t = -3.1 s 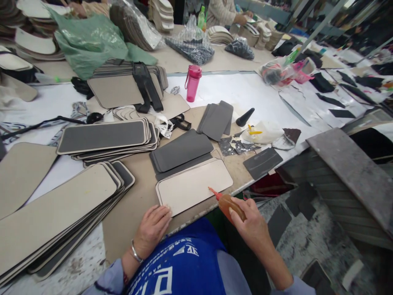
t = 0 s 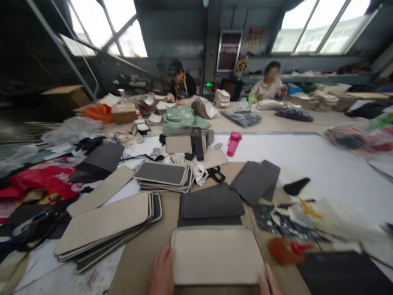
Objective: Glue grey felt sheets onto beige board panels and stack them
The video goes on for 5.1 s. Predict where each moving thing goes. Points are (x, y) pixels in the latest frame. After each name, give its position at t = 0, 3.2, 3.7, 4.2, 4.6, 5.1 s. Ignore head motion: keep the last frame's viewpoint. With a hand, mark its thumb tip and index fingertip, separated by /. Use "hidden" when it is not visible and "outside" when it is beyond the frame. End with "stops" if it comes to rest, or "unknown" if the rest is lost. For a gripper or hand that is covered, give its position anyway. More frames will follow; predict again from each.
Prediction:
amber glue bottle with red nozzle: (285, 251) hidden (253, 264) (195, 265) (188, 259) (196, 258)
beige board panel: (217, 256) (156, 174) stops
left hand: (164, 264)/(174, 250) (174, 268)/(172, 268) (171, 283)/(180, 276) stops

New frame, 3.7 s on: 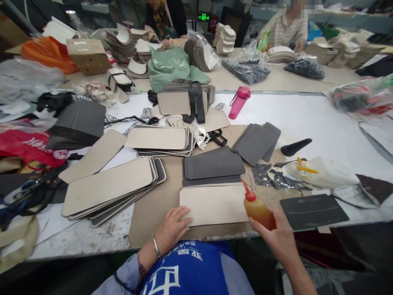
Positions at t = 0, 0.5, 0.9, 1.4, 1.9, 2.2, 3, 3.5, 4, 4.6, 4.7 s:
amber glue bottle with red nozzle: (259, 211) (209, 216) (202, 212) (209, 211) (250, 211) (242, 211) (244, 210) (209, 229) (205, 228) (267, 227) (267, 227)
left hand: (185, 226)/(192, 221) (185, 227)/(192, 221) (185, 226)/(191, 221) (185, 226)/(191, 221) (185, 225)/(191, 221) (184, 225)/(191, 220) (185, 225)/(191, 221) (180, 229)/(186, 224) stops
right hand: (253, 219)/(262, 211) (215, 224)/(216, 207) (207, 218)/(207, 206) (213, 218)/(214, 206) (254, 217)/(255, 208) (247, 218)/(247, 207) (247, 216)/(248, 207) (215, 235)/(215, 221) (211, 235)/(210, 221) (270, 233)/(272, 223) (271, 232)/(273, 223)

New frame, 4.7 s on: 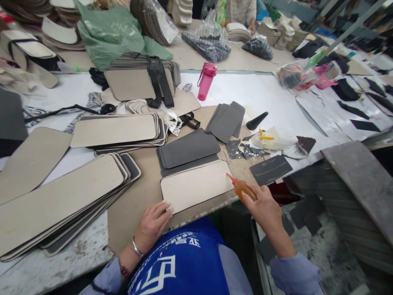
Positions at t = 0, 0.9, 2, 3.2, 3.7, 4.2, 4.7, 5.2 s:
amber glue bottle with red nozzle: (243, 190) (206, 222) (202, 228) (245, 199) (251, 179) (250, 164) stops
left hand: (168, 215)/(173, 212) (169, 215)/(171, 213) (169, 216)/(172, 213) (169, 217)/(173, 213) (170, 216)/(175, 210) (173, 164)/(174, 157) (171, 160)/(171, 162) (165, 156)/(171, 154)
right hand: (247, 193)/(247, 186) (210, 227)/(208, 214) (206, 233)/(203, 219) (246, 204)/(247, 195) (256, 184)/(251, 176) (247, 166)/(255, 165) (239, 177)/(238, 178) (213, 136)/(209, 140)

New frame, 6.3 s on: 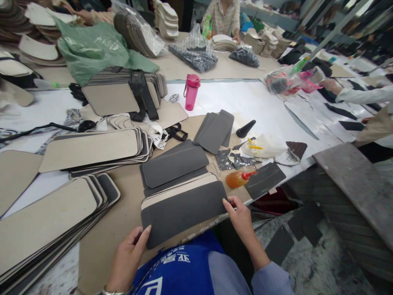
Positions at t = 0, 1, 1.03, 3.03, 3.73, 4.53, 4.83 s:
grey felt sheet: (184, 211) (187, 204) stops
left hand: (153, 229)/(147, 242) (152, 219)/(149, 231) (152, 219)/(149, 231) unknown
right hand: (224, 200)/(225, 205) (218, 194)/(223, 199) (218, 194)/(223, 199) (193, 200)/(199, 182) (193, 199)/(198, 182) (199, 194)/(201, 175) (207, 189)/(209, 174)

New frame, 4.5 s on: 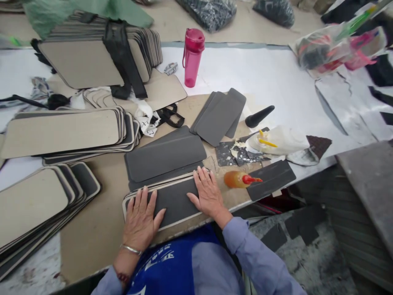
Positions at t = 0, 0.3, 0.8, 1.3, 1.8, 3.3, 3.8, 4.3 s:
left hand: (162, 209)/(156, 191) (150, 211)/(140, 193) (127, 233)/(124, 215) (126, 223)/(122, 231) (127, 221)/(118, 232) (128, 215)/(120, 222) unknown
right hand: (189, 194)/(194, 173) (199, 190)/(204, 172) (215, 201)/(216, 190) (212, 205)/(215, 193) outside/(110, 286) (131, 245)/(133, 241) unknown

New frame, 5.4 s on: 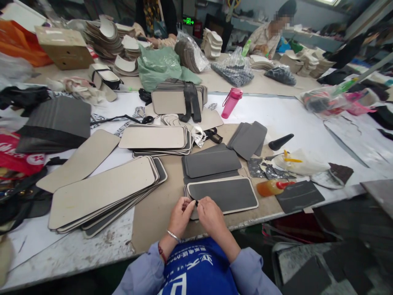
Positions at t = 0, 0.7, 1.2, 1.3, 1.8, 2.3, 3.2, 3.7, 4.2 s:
beige board panel: (223, 196) (223, 197) (224, 196) (223, 197) (227, 198) (229, 197) (273, 203) (231, 196) (219, 199)
grey felt sheet: (223, 196) (223, 197) (224, 196) (223, 197) (227, 198) (229, 197) (273, 203) (231, 196) (219, 199)
left hand: (195, 203)/(193, 206) (194, 206)/(192, 206) (194, 206)/(192, 207) (194, 205)/(191, 207) (194, 201)/(194, 207) (198, 202)/(197, 209) (192, 201)/(192, 205) (191, 185)/(198, 191) (198, 196)/(195, 194)
right hand: (202, 203)/(198, 210) (202, 209)/(199, 212) (202, 211)/(199, 213) (202, 210)/(199, 212) (201, 209)/(200, 210) (201, 196)/(204, 201) (292, 197)/(302, 214) (205, 195)/(205, 199) (253, 198)/(253, 194)

